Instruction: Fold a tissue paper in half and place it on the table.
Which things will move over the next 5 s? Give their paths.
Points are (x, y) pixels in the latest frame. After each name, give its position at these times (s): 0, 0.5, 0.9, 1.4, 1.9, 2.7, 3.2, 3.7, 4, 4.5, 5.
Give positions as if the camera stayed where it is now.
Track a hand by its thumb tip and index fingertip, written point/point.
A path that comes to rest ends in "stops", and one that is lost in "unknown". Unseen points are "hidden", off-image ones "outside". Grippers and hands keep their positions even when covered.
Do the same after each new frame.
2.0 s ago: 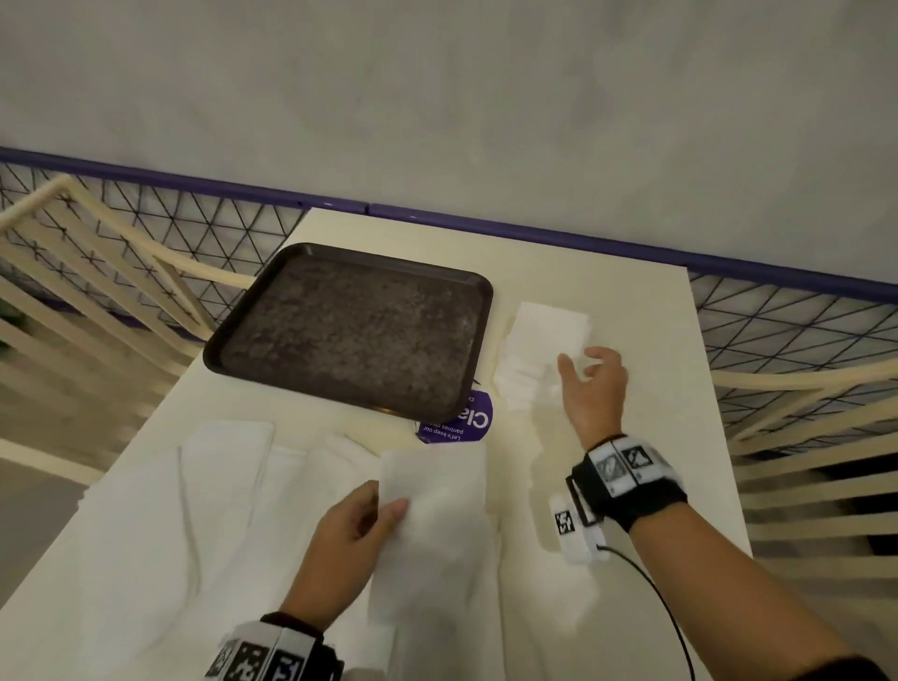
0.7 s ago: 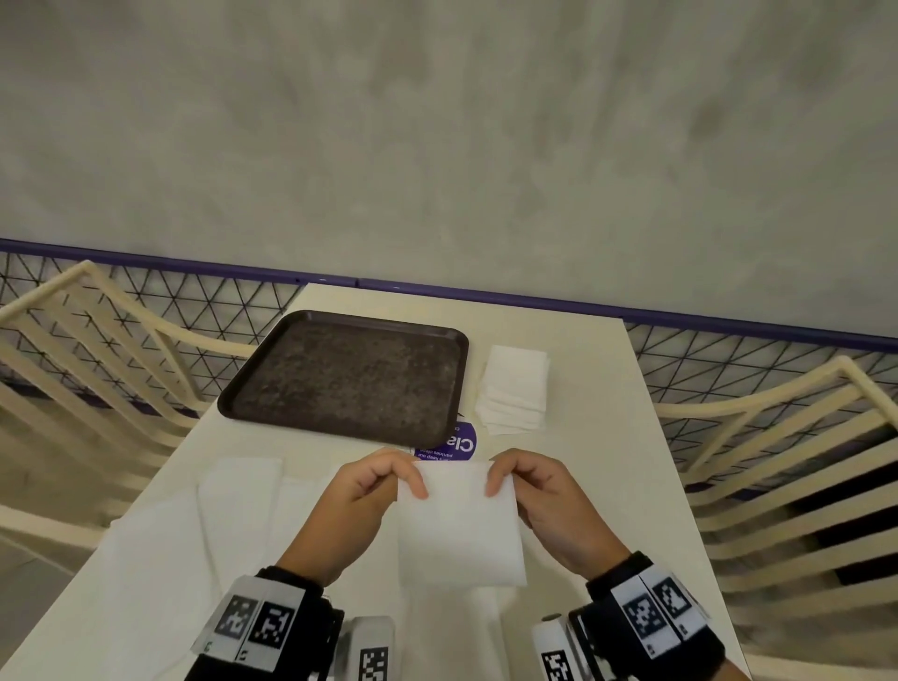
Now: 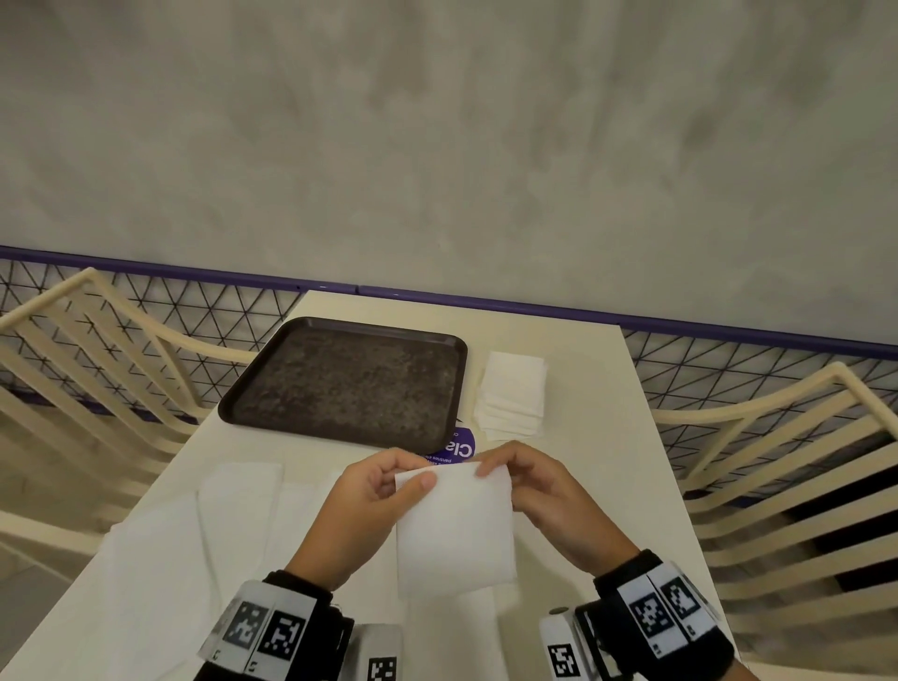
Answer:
white tissue paper: (455, 529) (447, 530) (480, 517) (453, 542) (454, 515) (512, 377) stops
white tissue paper: (452, 635) (452, 635) (452, 635) (452, 635) (452, 635) (452, 635) (453, 605) (460, 584) (469, 584) (483, 551) (466, 550)
left hand: (431, 473)/(439, 474) (463, 492)/(451, 488) (412, 477)/(410, 487) (441, 502)/(451, 496) (443, 469)/(446, 476) (449, 557)/(436, 521) (437, 545)/(428, 536) (417, 522)/(405, 495) (395, 572)/(361, 527) (456, 546)/(444, 542) (436, 504)/(433, 515)
right hand: (494, 497)/(476, 479) (447, 484)/(445, 488) (487, 474)/(481, 479) (478, 497)/(477, 501) (472, 503)/(472, 502) (522, 377)/(528, 387) (516, 402)/(538, 388) (472, 557)/(500, 555) (501, 552)/(516, 552) (502, 525)/(516, 532) (501, 521)/(491, 513)

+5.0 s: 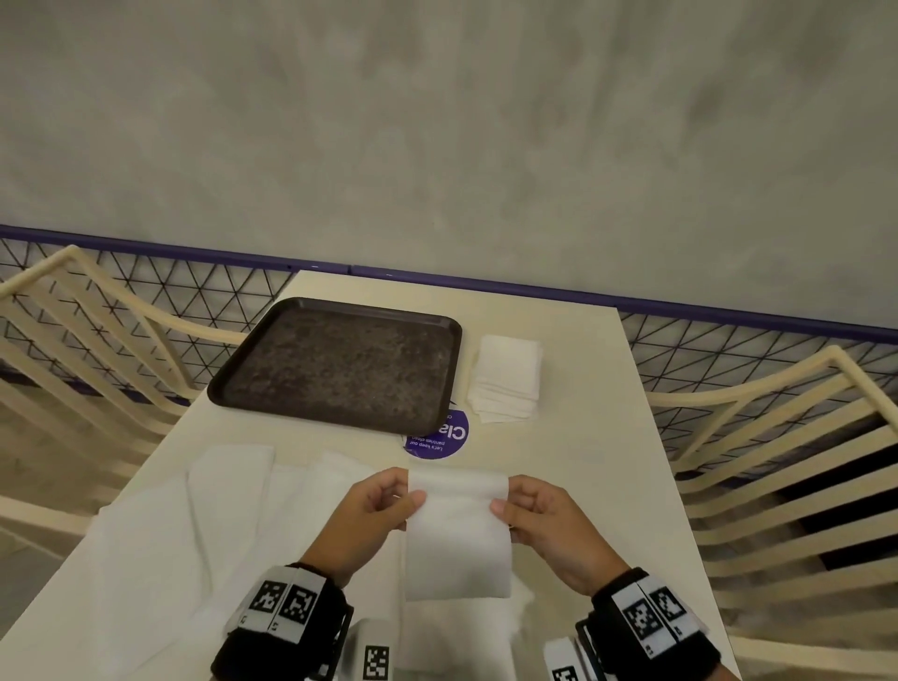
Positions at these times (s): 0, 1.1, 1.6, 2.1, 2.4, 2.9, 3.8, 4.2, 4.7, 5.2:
white tissue paper: (457, 534) (459, 539) (452, 524) (449, 509) (448, 525) (458, 482) (506, 355) stops
white tissue paper: (456, 632) (456, 632) (456, 632) (456, 632) (456, 632) (456, 632) (456, 632) (447, 563) (436, 488) (444, 488)
left hand: (428, 488)/(425, 498) (432, 486)/(437, 478) (445, 486)/(445, 488) (407, 476)/(394, 480) (455, 498)/(451, 495) (424, 462)/(427, 462) (427, 524)/(416, 501) (423, 482)/(427, 482) (414, 445)/(418, 439) (425, 475)/(436, 446)
right hand: (493, 505)/(483, 497) (500, 483)/(479, 469) (455, 485)/(452, 482) (477, 478)/(474, 479) (459, 491)/(455, 489) (489, 478)/(506, 491) (521, 361)/(529, 365) (521, 370)/(538, 367) (464, 472)/(453, 478) (467, 482)/(462, 440)

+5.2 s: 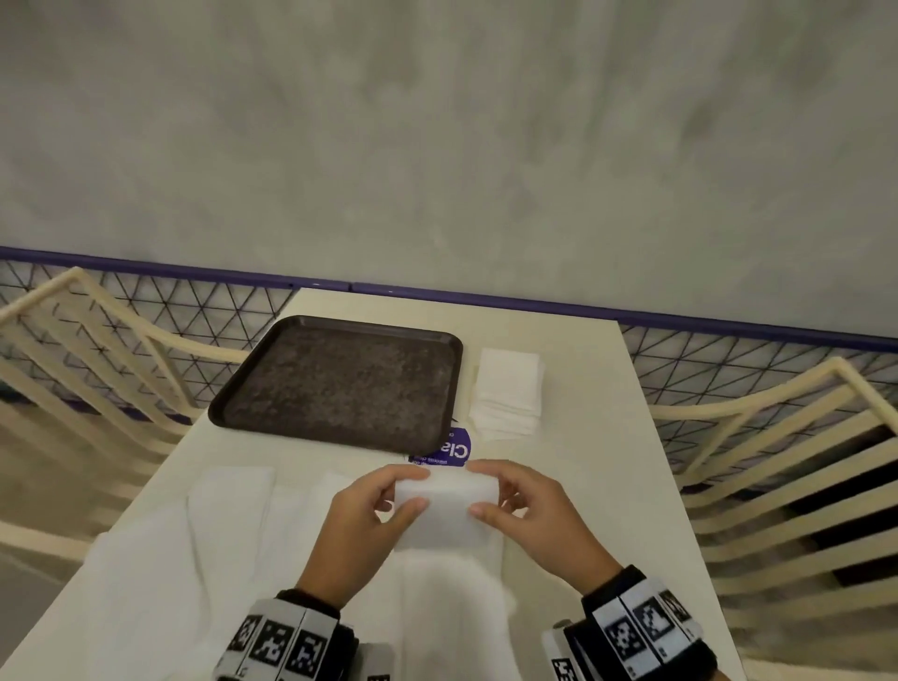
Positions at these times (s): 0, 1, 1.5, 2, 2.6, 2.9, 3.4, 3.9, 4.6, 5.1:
white tissue paper: (446, 510) (446, 527) (469, 540) (455, 534) (513, 397) (509, 372) stops
white tissue paper: (453, 611) (453, 611) (453, 611) (453, 611) (453, 611) (453, 611) (458, 618) (444, 591) (462, 538) (470, 537)
left hand: (426, 500)/(438, 471) (454, 507)/(453, 501) (444, 512)/(440, 496) (440, 495)/(442, 505) (452, 523)/(438, 486) (471, 547)/(445, 498) (455, 552)/(441, 518) (459, 508)/(446, 491) (421, 511)/(447, 514) (396, 514)/(409, 526)
right hand: (470, 506)/(464, 464) (443, 500)/(437, 498) (473, 504)/(469, 502) (487, 502)/(487, 488) (535, 411)/(528, 409) (524, 381)/(533, 381) (516, 426)/(533, 412) (453, 547)/(485, 553) (501, 517)/(483, 513) (504, 516)/(503, 518)

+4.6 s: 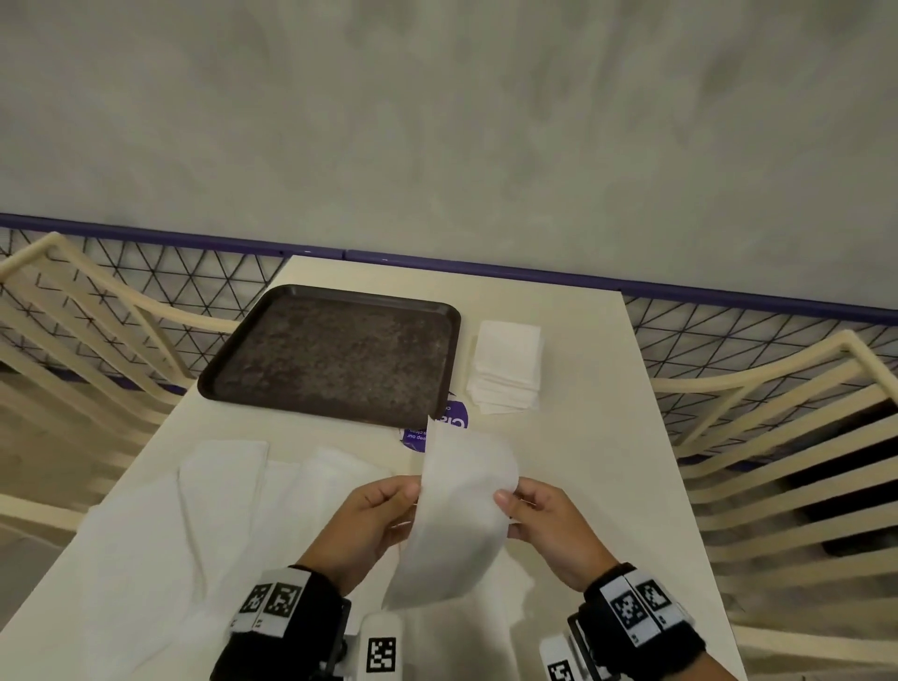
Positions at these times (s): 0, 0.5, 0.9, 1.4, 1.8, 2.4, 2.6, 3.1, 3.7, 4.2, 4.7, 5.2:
white tissue paper: (457, 513) (466, 510) (470, 491) (451, 516) (441, 516) (442, 541) (445, 539) (445, 556) (449, 538) (432, 510) (510, 376) (508, 348)
white tissue paper: hidden (399, 510) (382, 556) (396, 587) stops
left hand: (415, 489)/(442, 491) (389, 491)/(402, 503) (381, 510)/(359, 475) (429, 517)/(437, 506) (427, 506)/(425, 501) (426, 509)/(435, 507) (414, 498)/(425, 499) (451, 531)/(449, 494) (430, 509)/(431, 513) (403, 484)/(409, 488) (378, 560)/(336, 532) (366, 560)/(347, 542)
right hand: (497, 494)/(479, 490) (500, 493)/(500, 495) (499, 496)/(497, 497) (471, 523)/(488, 457) (463, 506)/(458, 506) (445, 504)/(446, 492) (471, 497)/(467, 501) (451, 512)/(453, 515) (475, 494)/(478, 500) (455, 513)/(452, 513) (534, 389)/(528, 396) (524, 356)/(536, 358)

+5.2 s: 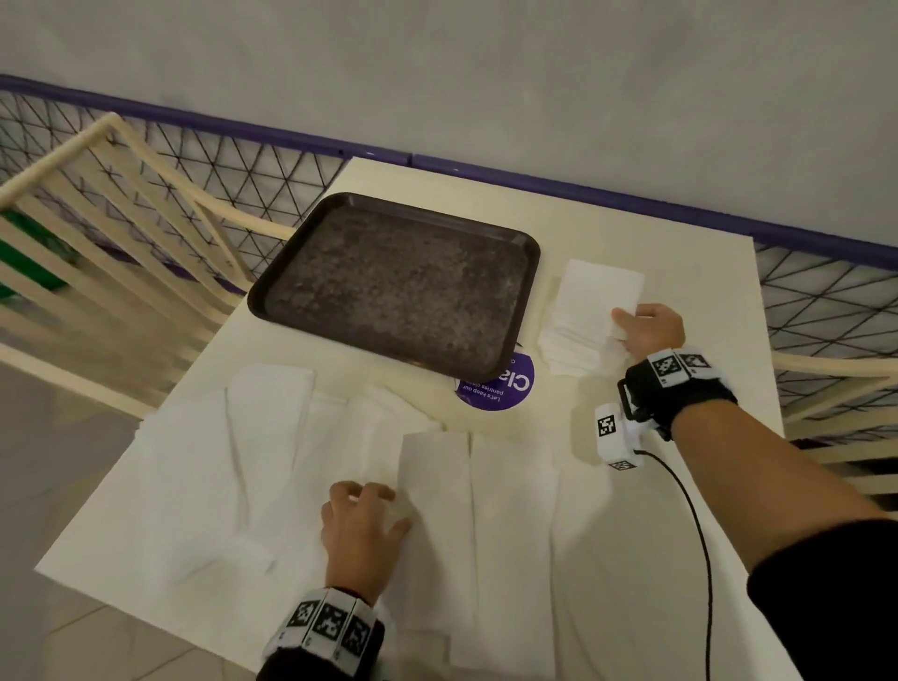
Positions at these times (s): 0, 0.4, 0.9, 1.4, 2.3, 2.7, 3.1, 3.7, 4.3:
white tissue paper: (434, 531) (441, 519) (465, 481) (480, 477) (479, 515) (480, 507) (505, 515) (481, 542) (490, 495)
left hand: (407, 516)/(389, 493) (419, 487)/(411, 496) (419, 453)/(424, 458) (434, 479)/(463, 461) (449, 479)/(458, 446) (481, 517)/(479, 513) (445, 493)/(449, 510) (468, 532)/(473, 520) (459, 464)/(467, 483)
right hand: (616, 312)/(630, 315) (605, 342)/(634, 332) (484, 485)/(465, 476) (520, 489)/(499, 463) (549, 534)/(513, 505) (495, 493)/(486, 482) (511, 504)/(509, 489) (508, 517)/(508, 504) (526, 507)/(547, 536)

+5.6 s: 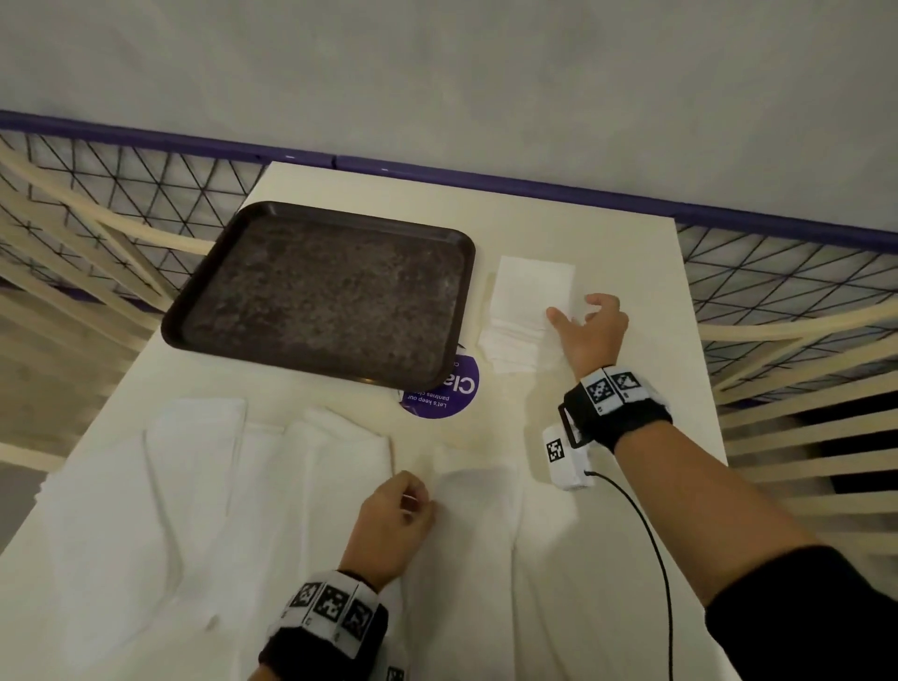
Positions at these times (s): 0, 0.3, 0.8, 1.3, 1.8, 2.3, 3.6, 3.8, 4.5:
white tissue paper: (460, 562) (453, 550) (439, 506) (426, 566) (417, 574) (430, 610) (480, 489) (531, 398) (530, 292)
left hand: (431, 502)/(426, 507) (417, 477)/(408, 481) (382, 464)/(379, 442) (401, 529)/(415, 526) (376, 513)/(375, 524) (405, 568)/(398, 550) (393, 467)/(401, 473) (420, 472)/(424, 479) (448, 495)/(445, 496)
right hand: (552, 309)/(585, 300) (526, 390)/(532, 386) (463, 503)/(455, 477) (455, 533)/(450, 491) (467, 504)/(456, 500) (455, 533)/(450, 528) (521, 481)/(528, 483) (563, 400)/(577, 405) (550, 296)/(561, 302)

